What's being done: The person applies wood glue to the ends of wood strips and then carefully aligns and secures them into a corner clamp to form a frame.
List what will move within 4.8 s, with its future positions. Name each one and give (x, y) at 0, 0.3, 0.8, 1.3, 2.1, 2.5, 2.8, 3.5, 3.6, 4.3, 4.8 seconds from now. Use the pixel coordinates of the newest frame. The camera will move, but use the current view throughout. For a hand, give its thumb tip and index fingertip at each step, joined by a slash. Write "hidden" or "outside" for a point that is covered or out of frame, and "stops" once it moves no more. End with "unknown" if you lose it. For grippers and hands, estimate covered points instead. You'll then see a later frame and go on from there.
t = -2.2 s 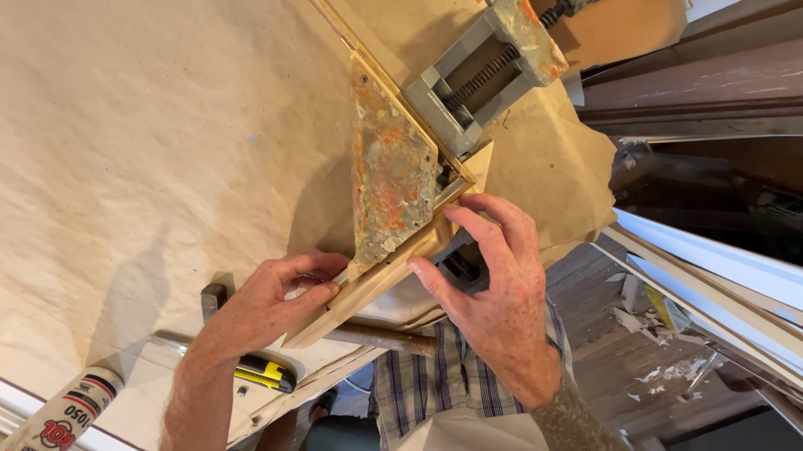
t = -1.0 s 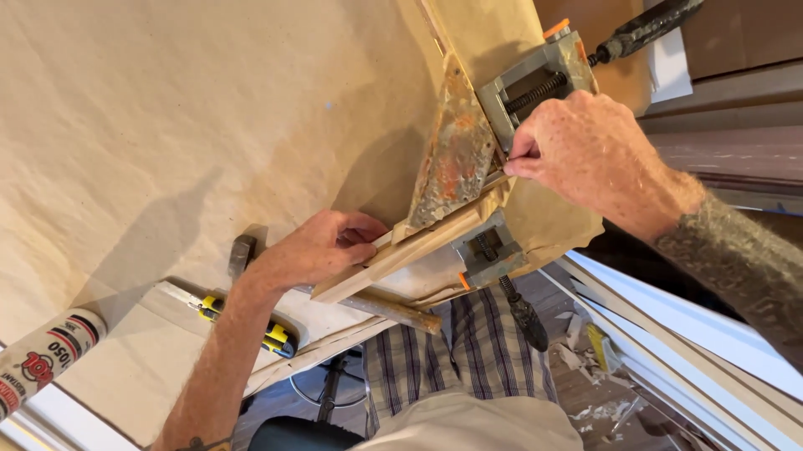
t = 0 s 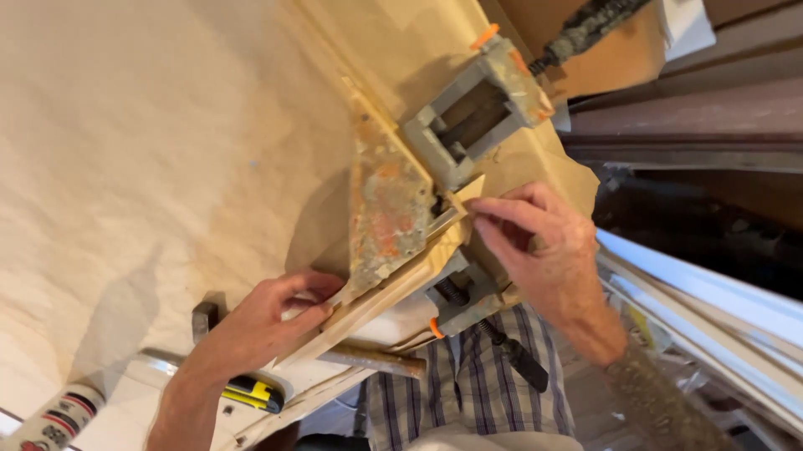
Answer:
left hand: (327, 308)/(344, 291) (321, 311)/(327, 300) (319, 311)/(323, 301) (320, 312)/(326, 297) (326, 309)/(334, 294) (326, 307)/(341, 291) stops
right hand: (482, 224)/(478, 207) (481, 244)/(474, 211) (501, 246)/(496, 213) (473, 210)/(486, 192) (472, 211)/(485, 192) (466, 212)/(478, 190) (467, 205)/(479, 187) (459, 220)/(475, 175) (454, 214)/(472, 173) (483, 217)/(483, 182) (487, 222)/(492, 230)

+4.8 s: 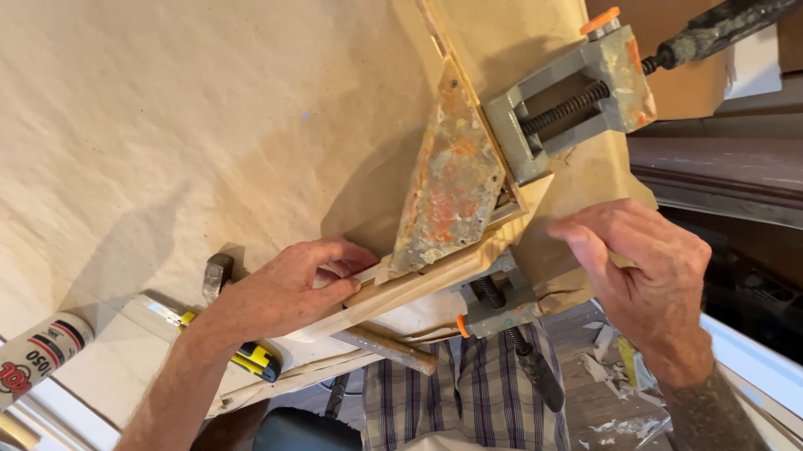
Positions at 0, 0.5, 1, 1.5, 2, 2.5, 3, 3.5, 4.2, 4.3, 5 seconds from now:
short thin wood strip: (415, 267) (414, 268) (403, 268) (402, 263) (398, 259) (413, 266) stops
right hand: (556, 225)/(558, 235) (547, 247)/(542, 237) (548, 258)/(566, 222) (578, 300)/(603, 265) (504, 352)/(559, 302) (470, 276)/(464, 255) (485, 280)/(469, 262) (492, 288)/(476, 262) stops

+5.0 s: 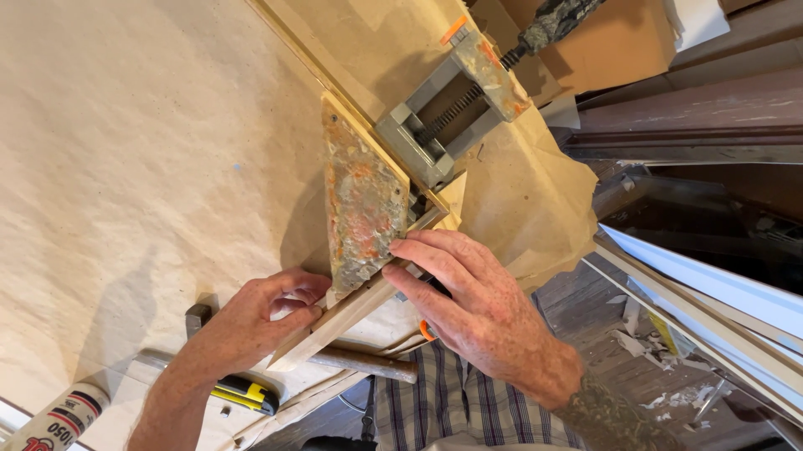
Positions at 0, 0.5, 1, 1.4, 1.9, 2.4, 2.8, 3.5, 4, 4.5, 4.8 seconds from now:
short thin wood strip: (360, 283) (364, 282) (359, 285) (358, 282) (359, 284) (371, 266) stops
left hand: (315, 311)/(331, 291) (312, 310)/(334, 293) (310, 307)/(334, 295) (310, 308)/(333, 294) (309, 309)/(331, 295) (352, 282)/(346, 249) (460, 280)/(431, 203) (483, 273)/(461, 203) (486, 286)/(501, 192) (483, 203)/(432, 220) (452, 193)/(444, 177)
right hand: (412, 290)/(390, 269) (536, 380)/(533, 363) (511, 388)/(524, 349) (524, 375)/(515, 351) (530, 358)/(511, 359) (526, 350)/(498, 356) (498, 367)/(491, 356) (498, 367)/(487, 353) (496, 370)/(486, 355) (502, 365)/(489, 350) (501, 363)/(490, 353)

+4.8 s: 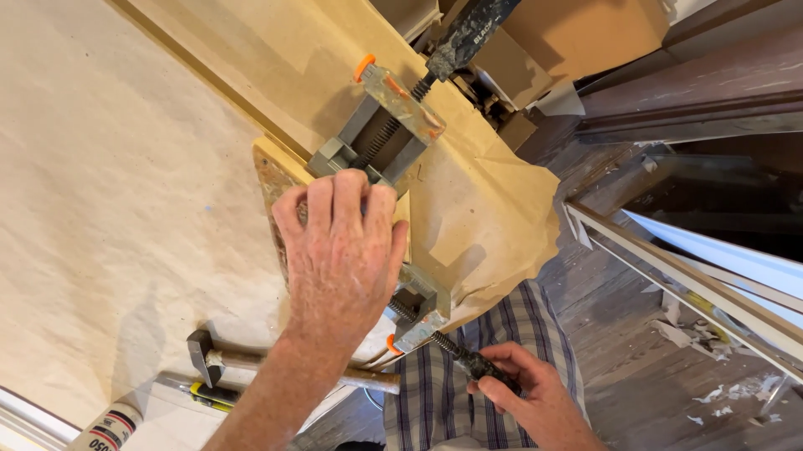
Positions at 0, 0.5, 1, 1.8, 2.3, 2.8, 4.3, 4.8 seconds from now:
short thin wood strip: (336, 290) (336, 290) (324, 285) (316, 293) (315, 297) (346, 248) (277, 320) (277, 319)
black clamp screw handle: (492, 375) (496, 366) (511, 363) (493, 357) (477, 360) stops
left hand: (396, 217)/(377, 205) (321, 316)/(284, 334) (311, 318)/(323, 295) (338, 303)/(337, 297) (342, 307)/(346, 300) (381, 316)/(356, 275) (372, 224)/(360, 254) (366, 223)/(362, 256)
right hand: (483, 373)/(475, 362) (496, 368)/(487, 351) (487, 367)/(499, 343) (464, 356)/(484, 360) (447, 362)/(469, 381) (446, 362)/(454, 368) (442, 362)/(467, 337) (441, 364)/(463, 338)

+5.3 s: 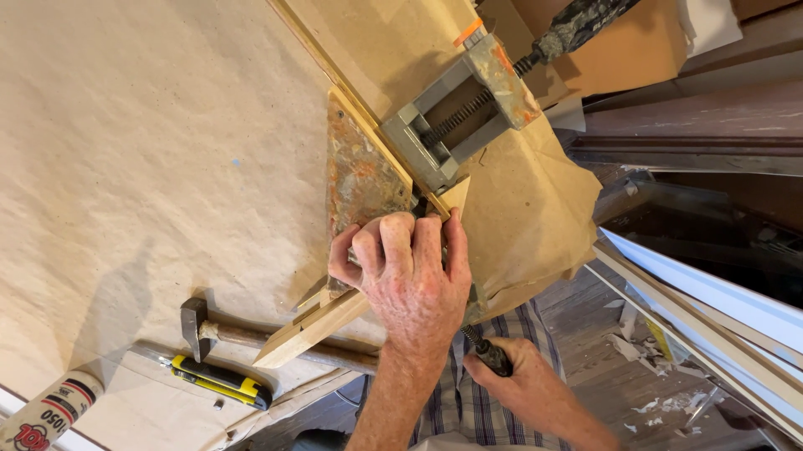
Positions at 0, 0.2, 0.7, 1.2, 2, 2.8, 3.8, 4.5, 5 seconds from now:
short thin wood strip: (329, 296) (329, 297) hidden hidden (374, 284) stops
black clamp screw handle: (493, 357) (493, 358) (501, 362) (504, 363) (517, 370) (516, 405) hidden hidden hidden
small dark metal piece: (218, 402) (218, 402) (218, 402) (218, 402) (218, 402) (218, 402) outside outside outside
left hand: (447, 209)/(433, 241) (447, 211)/(433, 240) (470, 230)/(445, 203) (480, 174)/(496, 158) (542, 343)/(534, 363) (476, 401)/(462, 381) outside outside outside
right hand: (466, 359)/(501, 377) (463, 368)/(504, 391) (467, 368)/(472, 363) (473, 368)/(476, 360) (567, 85)/(588, 38) (596, 82)/(576, 5) outside outside outside

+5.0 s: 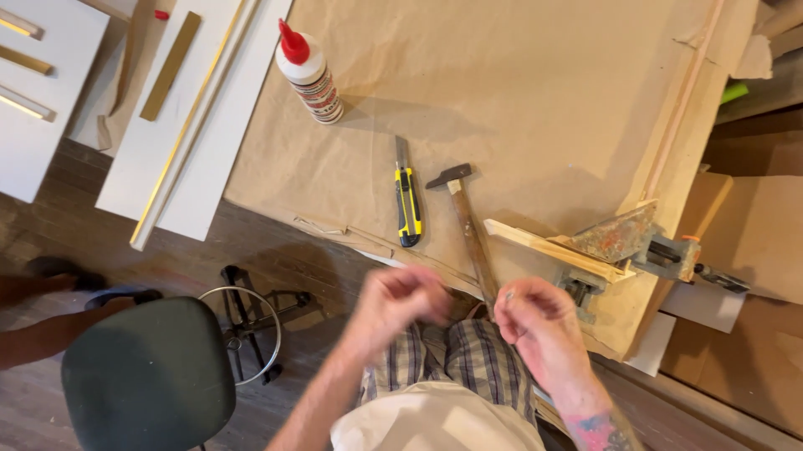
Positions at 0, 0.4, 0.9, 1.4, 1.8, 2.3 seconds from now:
small wooden-handled hammer: (468, 232) (468, 232) (468, 232) (468, 232) (468, 232) (492, 218)
small dark metal piece: (421, 269) (394, 242) (368, 214) stops
tiny nail: (508, 296) (512, 288) (487, 282) (472, 285) (466, 283) (483, 311)
left hand: (436, 294)/(440, 287) (363, 222)/(362, 206) (370, 234)/(370, 216) (470, 288)/(473, 281) (464, 287)/(466, 281) (484, 313)/(483, 314)
right hand: (504, 307)/(505, 299) (516, 290)/(512, 283) (492, 288)/(488, 282) (479, 292)/(472, 286) (486, 286)/(488, 268) (504, 269)/(492, 256)

